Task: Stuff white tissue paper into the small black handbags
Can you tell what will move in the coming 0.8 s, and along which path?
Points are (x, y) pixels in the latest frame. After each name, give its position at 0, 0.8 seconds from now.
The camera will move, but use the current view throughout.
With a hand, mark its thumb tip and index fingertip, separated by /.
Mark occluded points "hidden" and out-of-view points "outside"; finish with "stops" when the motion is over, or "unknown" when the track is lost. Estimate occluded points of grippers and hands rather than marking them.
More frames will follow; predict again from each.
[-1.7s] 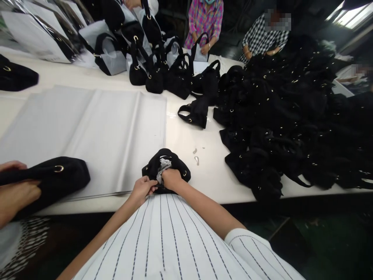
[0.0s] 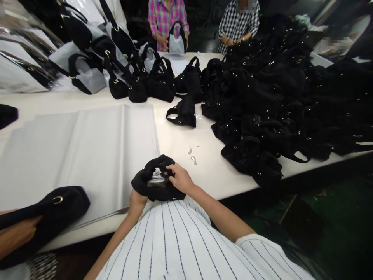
small black handbag: (159, 180) (165, 176)
crumpled tissue paper wad: (157, 176) (165, 170)
right hand: (172, 176)/(167, 168) (169, 168)/(168, 173)

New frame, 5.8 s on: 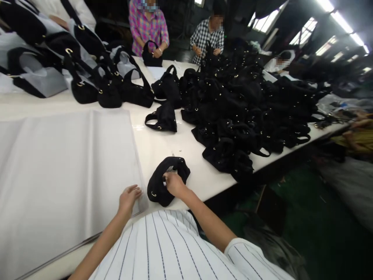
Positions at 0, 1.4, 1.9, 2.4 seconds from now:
crumpled tissue paper wad: (169, 174) hidden (173, 181) (183, 185)
right hand: (169, 180)/(162, 181) (176, 179)/(173, 177) (177, 172)/(177, 172) (175, 177)/(173, 174)

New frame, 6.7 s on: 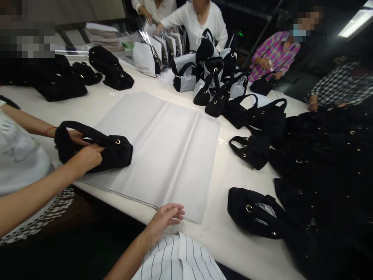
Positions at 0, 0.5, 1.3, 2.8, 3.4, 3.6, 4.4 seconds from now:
white tissue paper sheet: (160, 152) (160, 152) (160, 152) (169, 156) (173, 154) (172, 150) (169, 135)
left hand: (178, 206)/(183, 208) (167, 188)/(172, 193) (157, 156)/(160, 160) (152, 123)/(144, 124) (182, 154)/(184, 156) unknown

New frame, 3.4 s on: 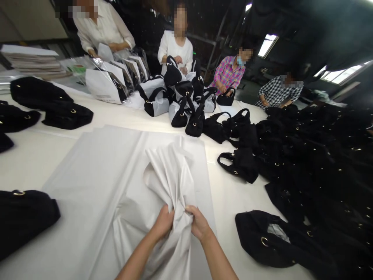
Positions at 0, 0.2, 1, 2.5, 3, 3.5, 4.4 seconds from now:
small black handbag: (269, 238) (269, 238) (269, 238) (269, 238) (276, 235) (264, 245) (233, 259)
crumpled tissue paper wad: (278, 232) (278, 232) (278, 232) hidden (281, 235) (267, 248) (234, 259)
white tissue paper sheet: (166, 202) (165, 201) (164, 204) outside hidden hidden outside
right hand: (185, 210)/(179, 205) (188, 217)/(182, 210) outside/(249, 256) outside unknown

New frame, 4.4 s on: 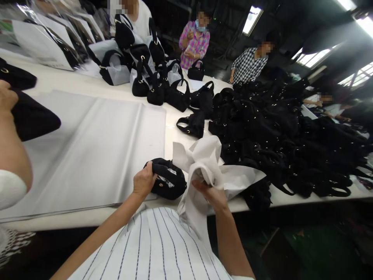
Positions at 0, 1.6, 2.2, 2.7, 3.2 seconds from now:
small black handbag: (166, 179) (154, 169) (149, 172) (150, 173) (154, 174)
white tissue paper sheet: (205, 177) hidden hidden (201, 166) (205, 169)
left hand: (156, 171)/(151, 163) (149, 177)/(151, 167) (151, 175)/(151, 166) (151, 178)/(153, 168) (152, 179)/(152, 166)

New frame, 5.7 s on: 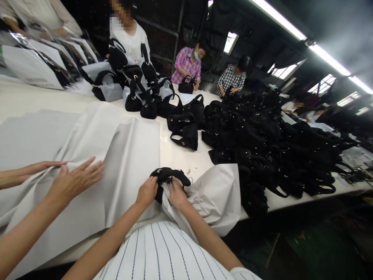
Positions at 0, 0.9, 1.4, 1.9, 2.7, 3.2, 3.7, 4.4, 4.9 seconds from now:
small black handbag: (168, 182) (165, 166) (165, 166) (165, 166) (168, 177) (172, 182) (168, 191) (174, 204) (183, 198)
white tissue paper sheet: (201, 198) (177, 201) (173, 198) (165, 180) (157, 165) (163, 174) (170, 182) (174, 203) (181, 194)
left hand: (156, 182)/(159, 182) (167, 200)/(160, 189) (172, 184)/(166, 176) (164, 174)/(157, 165) (160, 166)/(154, 162) unknown
right hand: (171, 185)/(169, 175) (182, 195)/(185, 195) (182, 221)/(173, 191) (173, 179)/(173, 171) (171, 177)/(169, 171) (166, 189)/(165, 187) (170, 216)/(165, 222) (184, 195)/(184, 188) (182, 204)/(180, 191)

